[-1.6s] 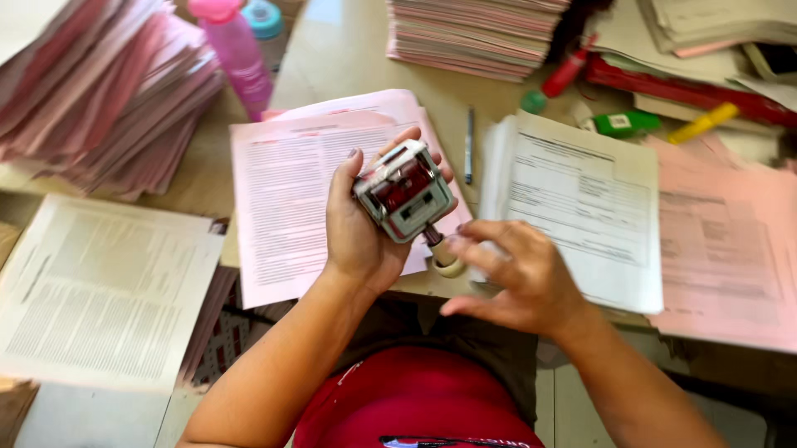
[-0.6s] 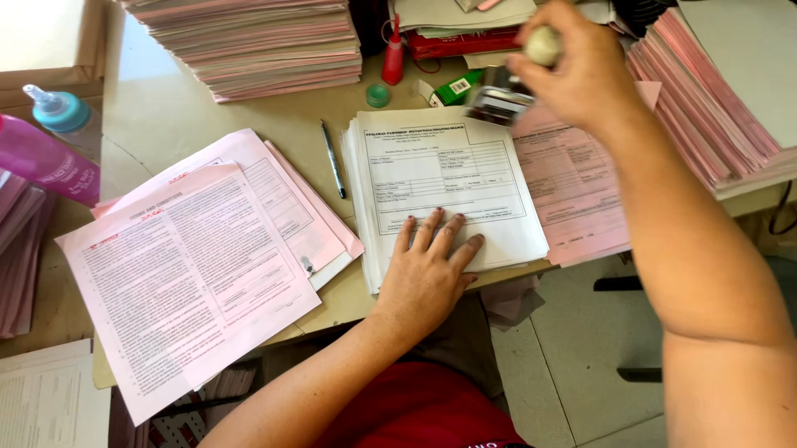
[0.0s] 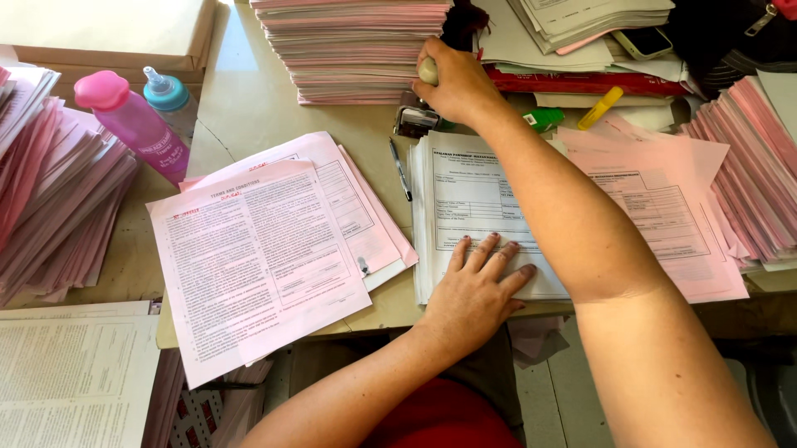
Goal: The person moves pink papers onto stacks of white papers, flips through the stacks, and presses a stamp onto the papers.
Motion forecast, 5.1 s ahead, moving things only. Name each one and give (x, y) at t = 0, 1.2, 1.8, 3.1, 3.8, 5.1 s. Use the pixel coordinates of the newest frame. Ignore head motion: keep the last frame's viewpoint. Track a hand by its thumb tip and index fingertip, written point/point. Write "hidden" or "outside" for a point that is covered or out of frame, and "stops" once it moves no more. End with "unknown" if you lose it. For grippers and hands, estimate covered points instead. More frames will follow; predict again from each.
bunch of pink forms: (666, 218) (714, 231) (532, 222) (529, 197) (569, 167) (550, 245)
single pink form: hidden hidden hidden (575, 273) (670, 259) (677, 215)
left hand: (518, 303)/(530, 268) (534, 306)/(542, 266) (485, 292)/(499, 285) (549, 343)/(544, 269) (441, 239)/(512, 201) (510, 317)/(542, 314)
right hand: (414, 85)/(423, 73) (757, 277)/(757, 298) (555, 324)/(560, 268) (541, 295)/(536, 284) (761, 335)/(735, 307) (690, 248)/(586, 245)

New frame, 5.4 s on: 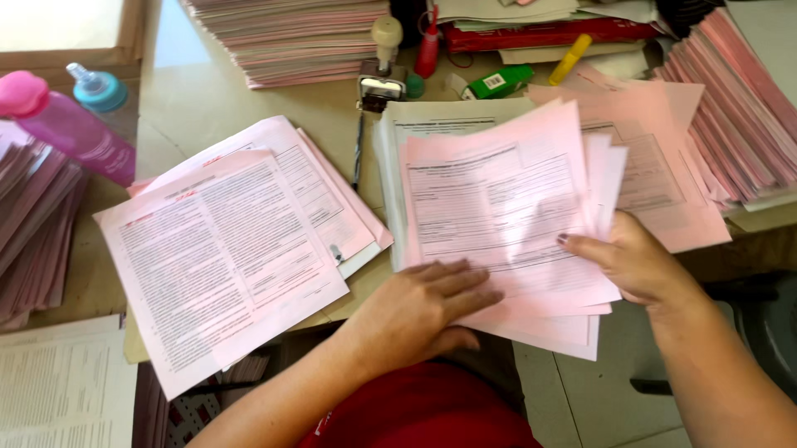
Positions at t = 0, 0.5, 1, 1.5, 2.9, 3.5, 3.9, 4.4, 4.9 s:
bunch of pink forms: (504, 218) (497, 152) (501, 155) (492, 167) (524, 111) (484, 197) (534, 219) (571, 175) (497, 166)
single pink form: hidden hidden hidden hidden (539, 217) (653, 165) stops
left hand: (475, 346)/(501, 294) (423, 195)/(428, 160) (425, 198)/(429, 173) (485, 278)/(472, 180) (487, 159)/(515, 143) (467, 280)/(544, 201) (536, 273)/(524, 203) (458, 193)/(456, 168) (393, 208)/(387, 163)
right hand: (559, 242)/(547, 217) (581, 182)/(577, 114) (533, 195)/(552, 121) (524, 200)/(518, 167) (555, 257)/(528, 245) (580, 274)/(619, 258) (581, 280)/(576, 265) (585, 223)/(621, 149) (574, 199)/(601, 278)

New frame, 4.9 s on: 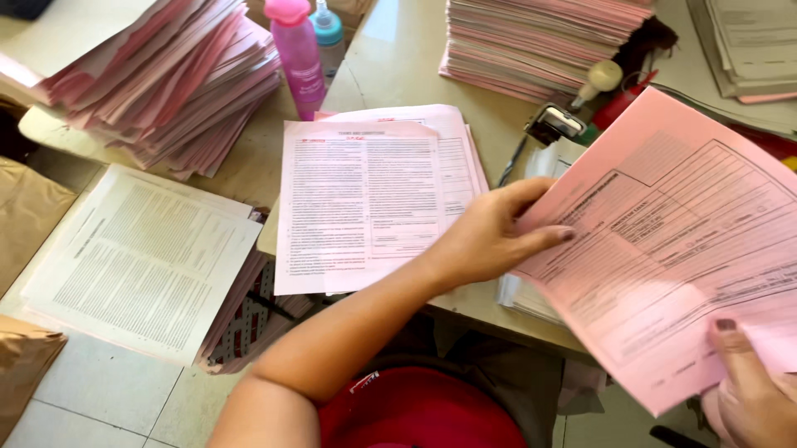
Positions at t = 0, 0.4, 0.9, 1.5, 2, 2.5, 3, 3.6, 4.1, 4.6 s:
metal numbering stamp with cream knob: (567, 115) (567, 115) (567, 115) (567, 115) (571, 114) (460, 126) (375, 162) (378, 162) (395, 124) (378, 158)
bunch of pink forms: (673, 243) (477, 223) (437, 229) (449, 227) (446, 240) (442, 242) (443, 246) (438, 248) (435, 242) (440, 271)
left hand: (571, 233)/(576, 193) (377, 189)/(377, 134) (438, 360)/(445, 265) (410, 307)/(437, 291) (428, 344)/(431, 295) (428, 352)/(427, 300) (427, 344)/(428, 296) (430, 340)/(428, 301) (412, 299)/(414, 308) (414, 354)/(418, 359)
right hand: (723, 312)/(717, 403) (495, 297)/(494, 264) (462, 313)/(449, 280) (596, 115)/(610, 100) (578, 92)/(595, 79) (460, 90)/(465, 93) (350, 123)/(373, 128) (354, 122)/(378, 127) (370, 73)/(399, 80) (354, 117)/(376, 124)

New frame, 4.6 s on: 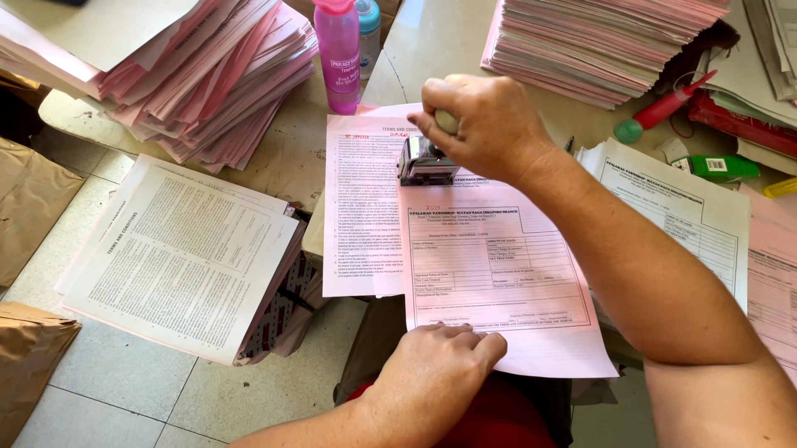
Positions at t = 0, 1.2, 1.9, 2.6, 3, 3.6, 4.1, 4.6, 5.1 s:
metal numbering stamp with cream knob: (430, 154) (473, 109) (420, 150) (454, 112) (439, 127) (420, 145) (417, 144) (566, 91) (565, 95)
bunch of pink forms: (498, 274) (472, 240) (482, 276) (469, 241) (459, 236) (469, 269) (466, 265) (469, 227) (508, 181)
left hand: (472, 359)/(479, 364) (464, 326)/(467, 333) (480, 361)/(488, 374) (478, 339)/(476, 332) (461, 318)/(465, 330) (485, 358)/(492, 367) (483, 348)/(513, 350) (485, 311)/(485, 311) (513, 249)/(531, 248)
right hand: (415, 113)/(437, 120) (465, 50)/(493, 57) (402, 111)/(428, 116) (439, 61)/(466, 74) unknown

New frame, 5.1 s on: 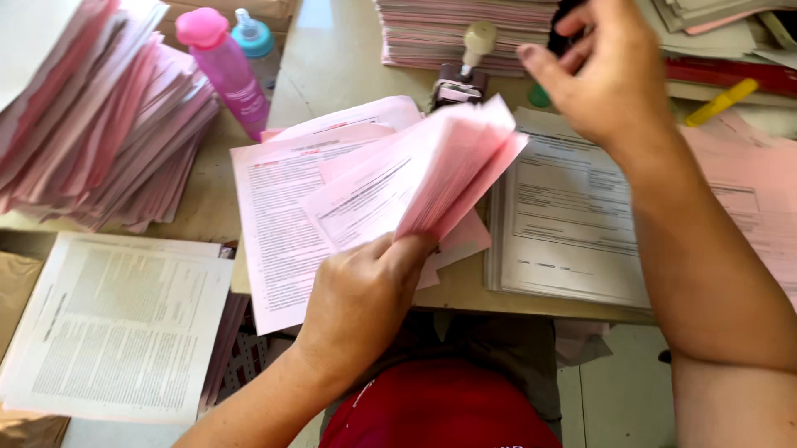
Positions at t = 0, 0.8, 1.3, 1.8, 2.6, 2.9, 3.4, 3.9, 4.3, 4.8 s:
bunch of pink forms: (417, 180) (566, 241) (526, 225) stops
pink terms and conditions sheet: (280, 224) (280, 224) (350, 227) (367, 226) (366, 227) (348, 272) (348, 272) (348, 272) (357, 294) (399, 350)
pink form with red stamp marks: (355, 118) (355, 118) (355, 118) (355, 118) (325, 127) (336, 123) (363, 174) (341, 134) (341, 177) (346, 180)
pink terms and conditions sheet: hidden hidden hidden hidden hidden hidden (384, 205) (391, 187) (463, 202) (524, 247)
left hand: (413, 255)/(427, 251) (502, 307)/(498, 278) (272, 246)/(267, 248) (255, 144)/(246, 145) (263, 138)/(258, 136) (293, 144)/(294, 143) (344, 187)/(337, 183) (277, 139)/(292, 141) (215, 123)/(266, 112) (239, 123)/(273, 111)
right hand: (526, 51)/(566, 32) (692, 279)/(706, 256) (360, 333)/(335, 279) (402, 299)/(358, 271) (355, 333)/(358, 262) (343, 275)/(347, 224) (384, 192)/(383, 174) (387, 216)/(404, 183) (481, 235)/(503, 171) (601, 256)/(620, 187)

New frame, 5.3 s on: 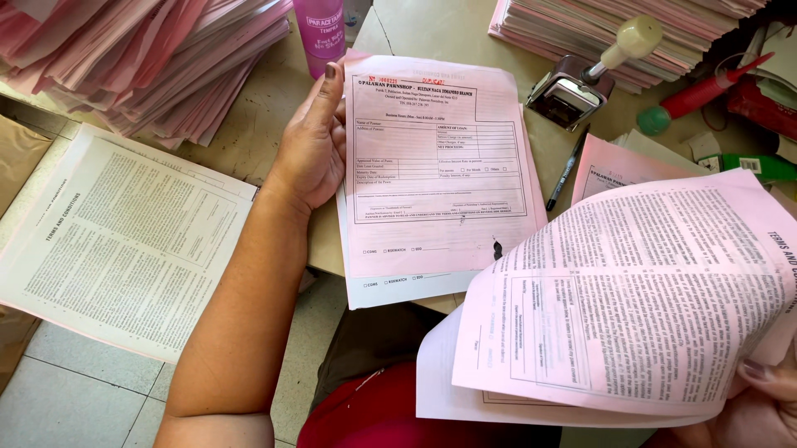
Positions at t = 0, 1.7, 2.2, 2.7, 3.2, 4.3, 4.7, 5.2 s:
bunch of pink forms: (623, 168) (623, 168) (671, 280) (648, 309) (695, 300) (621, 239) (600, 263) (590, 245)
pink form with red stamp marks: (436, 168) outside outside hidden hidden hidden hidden hidden
left hand: (333, 66)/(367, 57) (635, 345)/(610, 268) outside/(741, 436) (641, 411)/(691, 402) (691, 400)/(753, 435) (664, 360)/(650, 348) (601, 364)/(601, 375) (594, 347)/(630, 331)
right hand: (743, 357)/(748, 273) outside/(718, 405) outside outside outside (681, 406)/(700, 382) (712, 403)/(709, 386) (717, 422)/(766, 371)

